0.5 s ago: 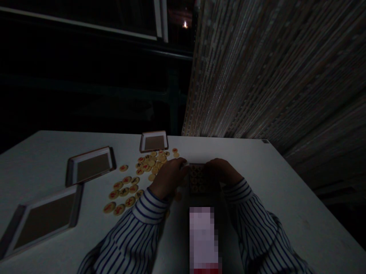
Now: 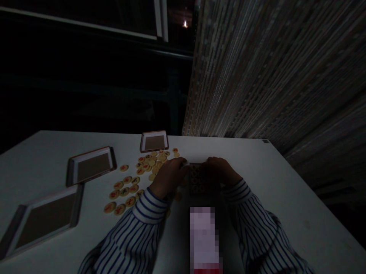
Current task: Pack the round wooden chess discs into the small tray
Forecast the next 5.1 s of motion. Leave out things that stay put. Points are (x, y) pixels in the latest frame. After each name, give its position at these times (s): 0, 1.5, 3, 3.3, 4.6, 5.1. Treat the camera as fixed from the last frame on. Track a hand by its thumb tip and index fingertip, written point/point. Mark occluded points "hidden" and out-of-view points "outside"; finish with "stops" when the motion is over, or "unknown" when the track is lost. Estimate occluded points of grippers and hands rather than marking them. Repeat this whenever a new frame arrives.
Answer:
left hand: (187, 166)/(187, 163) (188, 167)/(188, 163) (139, 148)/(141, 146) (131, 152)/(133, 151) (129, 158)/(134, 155) (129, 157)/(133, 156)
right hand: (207, 169)/(205, 169) (213, 158)/(211, 157) (209, 160)/(206, 157) (185, 158)/(182, 156) (147, 160)/(147, 157) (148, 160)/(149, 157)

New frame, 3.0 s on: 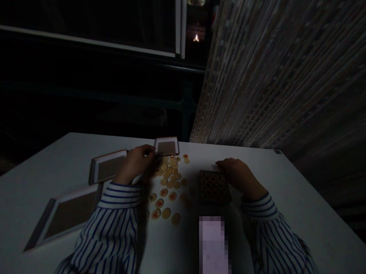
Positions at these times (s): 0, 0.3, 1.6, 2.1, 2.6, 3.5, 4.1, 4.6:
round wooden chess disc: hidden hidden hidden hidden hidden (164, 155) (170, 157) (185, 159)
left hand: (155, 152)/(156, 151) (147, 156)/(148, 154) (145, 161)/(149, 158) (145, 160)/(148, 159) (144, 160)/(148, 159) (158, 154)/(160, 151) (169, 156)/(171, 151) (183, 156)/(184, 153)
right hand: (220, 168)/(216, 165) (196, 164)/(193, 163) (160, 164)/(159, 161) (160, 164)/(161, 162) (160, 163)/(161, 161) (165, 159)/(168, 155) (171, 162)/(168, 155) (187, 164)/(185, 156)

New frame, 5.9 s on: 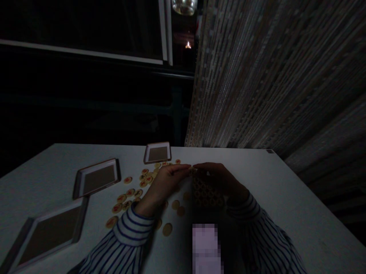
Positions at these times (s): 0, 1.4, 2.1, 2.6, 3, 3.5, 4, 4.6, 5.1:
round wooden chess disc: (193, 169) (204, 162) (203, 164) (206, 164) (206, 165) (210, 168) (219, 171) hidden hidden
left hand: (191, 171)/(192, 168) (204, 165)/(203, 161) (201, 163)/(204, 164) (205, 168)/(205, 164) (207, 169)/(205, 164) (206, 169)/(205, 166) (198, 167)/(196, 163) (194, 168)/(193, 164) (194, 169)/(193, 165)
right hand: (198, 177)/(191, 170) (209, 171)/(202, 163) (208, 168)/(201, 165) (209, 172)/(207, 166) (211, 173)/(205, 166) (209, 175)/(205, 168) (217, 173)/(214, 171) (218, 179)/(217, 177) (217, 179)/(216, 177)

